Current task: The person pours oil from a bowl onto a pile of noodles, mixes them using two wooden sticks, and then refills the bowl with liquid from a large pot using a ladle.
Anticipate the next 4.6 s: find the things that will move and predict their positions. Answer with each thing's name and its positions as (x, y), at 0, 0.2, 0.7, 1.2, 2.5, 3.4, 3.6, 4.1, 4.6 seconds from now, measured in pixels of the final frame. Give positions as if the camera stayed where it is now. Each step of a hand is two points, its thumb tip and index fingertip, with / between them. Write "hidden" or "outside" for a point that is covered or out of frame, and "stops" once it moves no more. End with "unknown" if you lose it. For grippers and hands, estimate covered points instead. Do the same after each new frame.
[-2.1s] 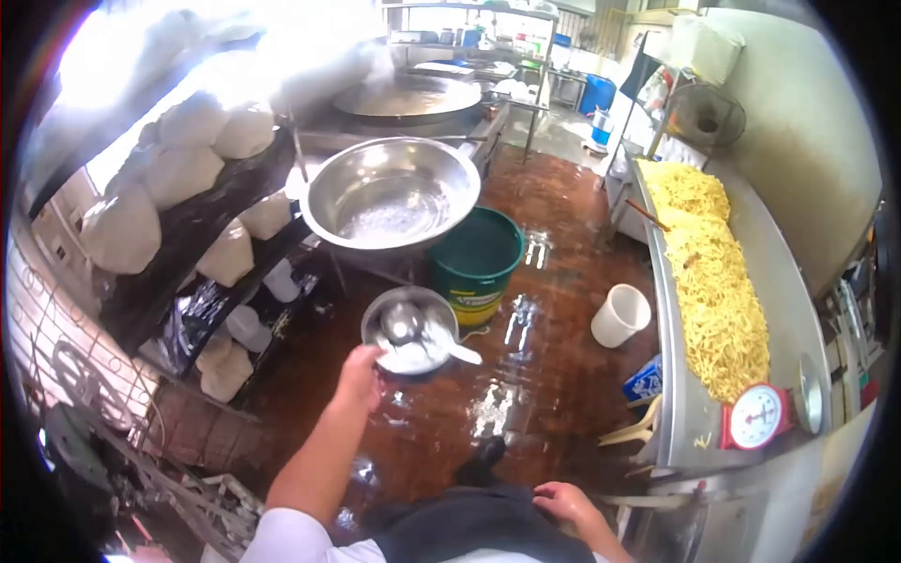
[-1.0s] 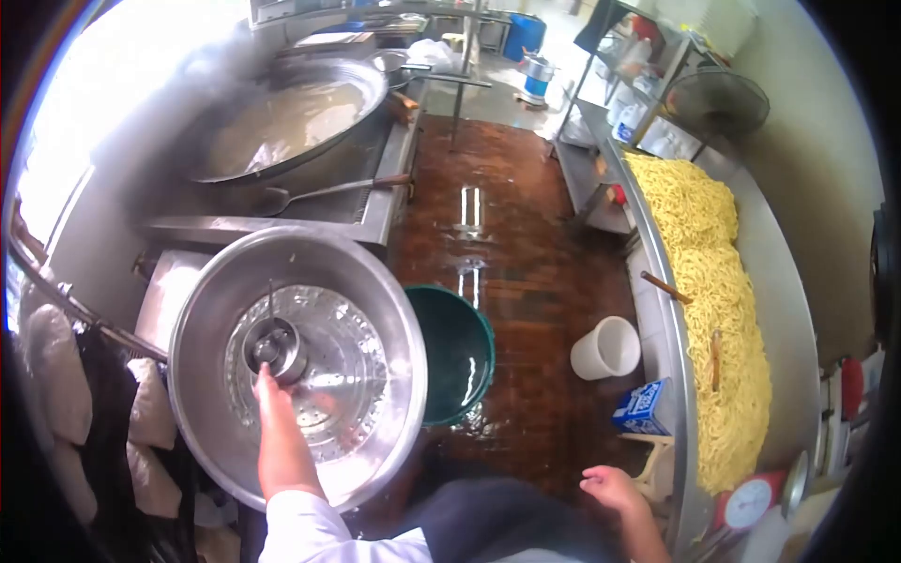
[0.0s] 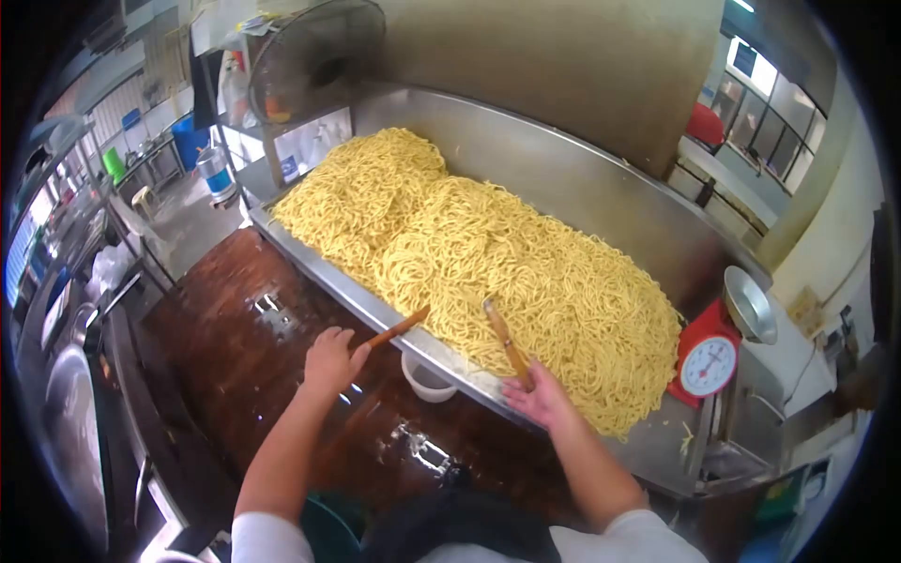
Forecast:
wooden stick: (397, 328) (416, 320) (398, 202) (393, 194) (361, 211) (516, 322) (518, 322) (555, 241) (520, 301)
wooden stick: (508, 345) (511, 335) (614, 245) (516, 191) (510, 264) (638, 285) (648, 311) (708, 318) (727, 374)
left hand: (363, 345)/(349, 327) (410, 324)/(407, 338) (372, 202)/(367, 200) (370, 199)/(361, 206) (304, 200)/(304, 199) (521, 303)/(494, 293) (529, 332)/(507, 329) (513, 219)/(493, 220) (502, 286)/(465, 286)
right hand: (534, 357)/(514, 369) (539, 348)/(525, 354) (709, 310)/(705, 300) (517, 191)/(526, 205) (537, 302)/(543, 295) (643, 295)/(639, 294) (652, 324)/(652, 314) (714, 339)/(714, 340) (762, 403)/(759, 394)

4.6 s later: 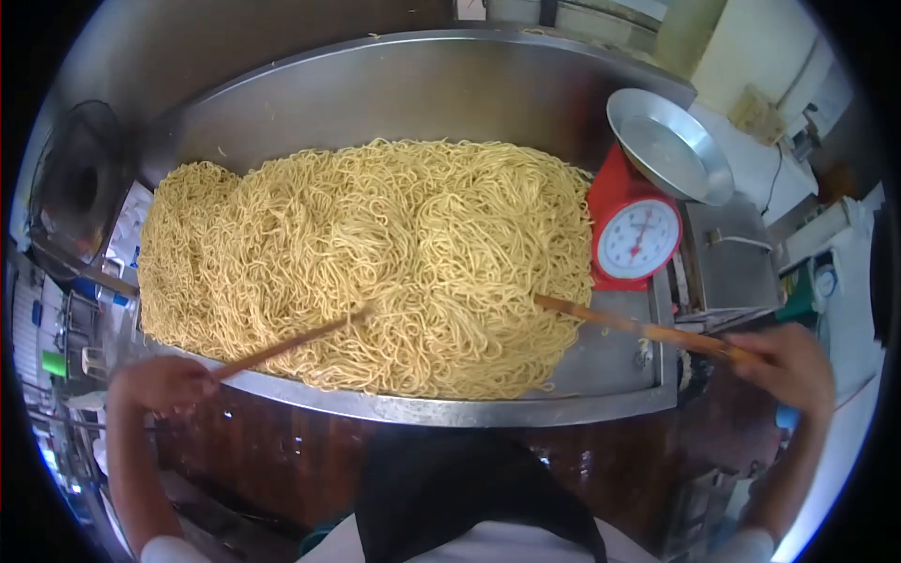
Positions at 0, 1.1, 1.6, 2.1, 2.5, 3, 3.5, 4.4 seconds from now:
wooden stick: (282, 346) (296, 357) (365, 382) stops
wooden stick: (648, 331) (538, 309) hidden hidden hidden hidden hidden hidden
left hand: (229, 373)/(214, 383) (274, 386)/(264, 388) (231, 408)/(230, 389) (193, 506)/(197, 503) outside/(220, 562) (192, 548)/(201, 548) (210, 549)/(220, 552) outside
right hand: (732, 359)/(724, 331) (608, 335)/(606, 311) (335, 333)/(355, 298) (169, 437)/(167, 424) (130, 496)/(131, 494) (134, 516)/(136, 513) (122, 509)/(121, 506) unknown

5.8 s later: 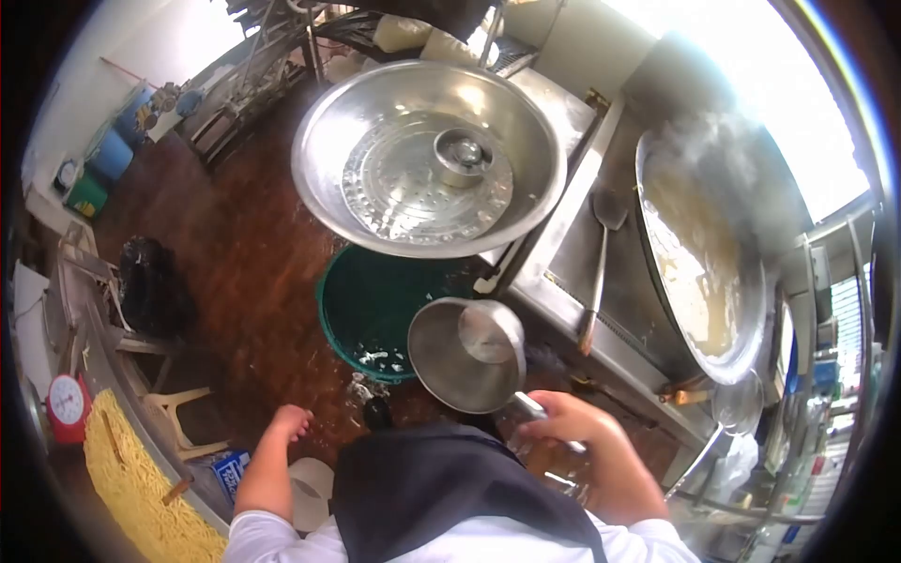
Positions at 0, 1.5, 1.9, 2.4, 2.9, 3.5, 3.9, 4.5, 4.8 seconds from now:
steel dipper with handle: (466, 355) (527, 341) (653, 272) (687, 137) (680, 171) (740, 251) (736, 320) (710, 296) (703, 285)
long metal spatula with wooden handle: (600, 270) (600, 270) (600, 270) (600, 270) (600, 270) (583, 258) (565, 244) (557, 247) (557, 247)
left hand: (310, 413)/(307, 416) (390, 234)/(383, 233) (369, 293)/(378, 307) (415, 412)/(411, 419) (637, 231)/(623, 211) (581, 327)/(587, 306) (547, 312)/(549, 285) (420, 447)/(401, 439) (394, 477)/(391, 484)
right hand: (521, 428)/(524, 418) (553, 419)/(542, 410) (684, 365)/(665, 356) (680, 158)/(683, 170) (694, 218)/(692, 215) (742, 300)/(749, 303) (728, 358)/(732, 358) (707, 352)/(706, 349) (701, 345)/(701, 342)

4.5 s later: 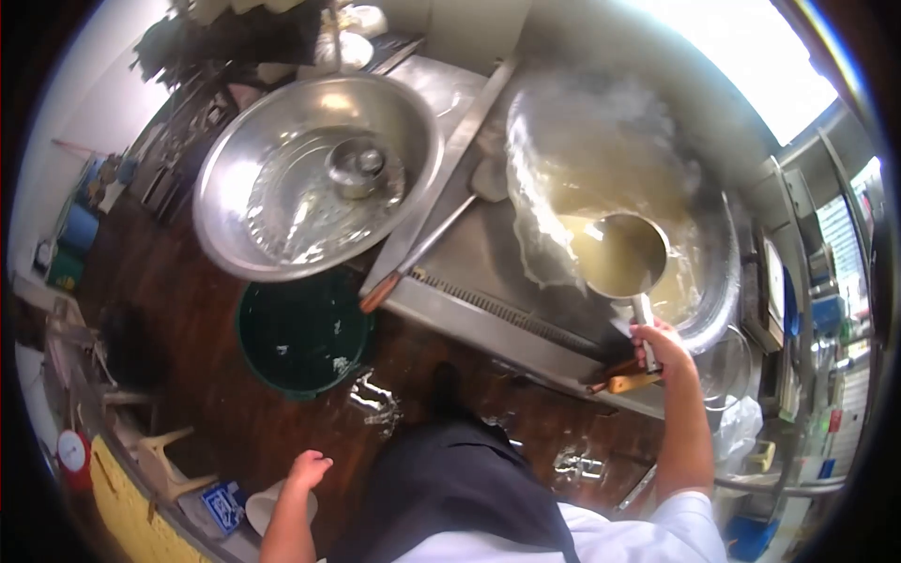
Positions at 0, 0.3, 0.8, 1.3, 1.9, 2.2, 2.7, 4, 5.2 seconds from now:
steel dipper with handle: (624, 255) (599, 245) (584, 189) (708, 271) (641, 272) (623, 251) (577, 196) (640, 271) (654, 218)
left hand: (331, 459)/(318, 452) (325, 489)/(325, 495) (335, 487)/(338, 492) (355, 491)/(354, 490) (369, 484)/(369, 485) (357, 487)/(357, 487) (351, 505)/(350, 505) (361, 483)/(359, 485) (347, 484)/(346, 484)
right hand: (632, 328)/(634, 324) (612, 323)/(614, 319) (608, 282)/(622, 250) (705, 316)/(715, 307) (655, 333)/(660, 332) (636, 326)/(639, 327) (598, 285)/(614, 256) (654, 331)/(659, 332) (659, 297)/(672, 276)

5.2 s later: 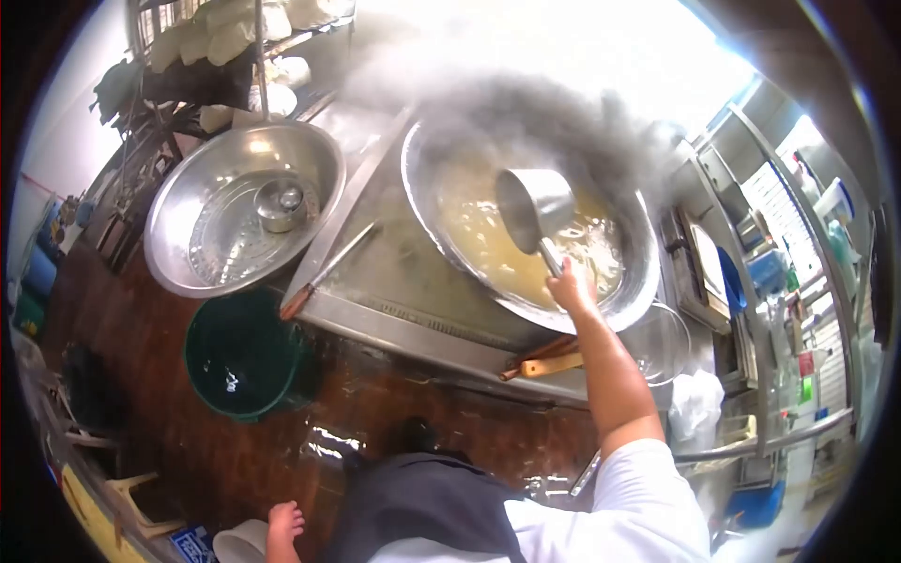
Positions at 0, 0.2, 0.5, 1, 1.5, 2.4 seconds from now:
steel dipper with handle: (534, 207) (608, 246) (598, 268) (520, 250) (465, 220) (591, 238)
left hand: (293, 502)/(294, 504) (298, 481)/(298, 481) (313, 480)/(312, 481) (309, 494)/(308, 496) (301, 510)/(301, 512) (302, 489)/(302, 489)
right hand: (551, 277)/(563, 257) (613, 292)/(620, 282) (607, 310)/(610, 310) (545, 309)/(551, 308) (483, 294)/(497, 290) (595, 290)/(606, 277)

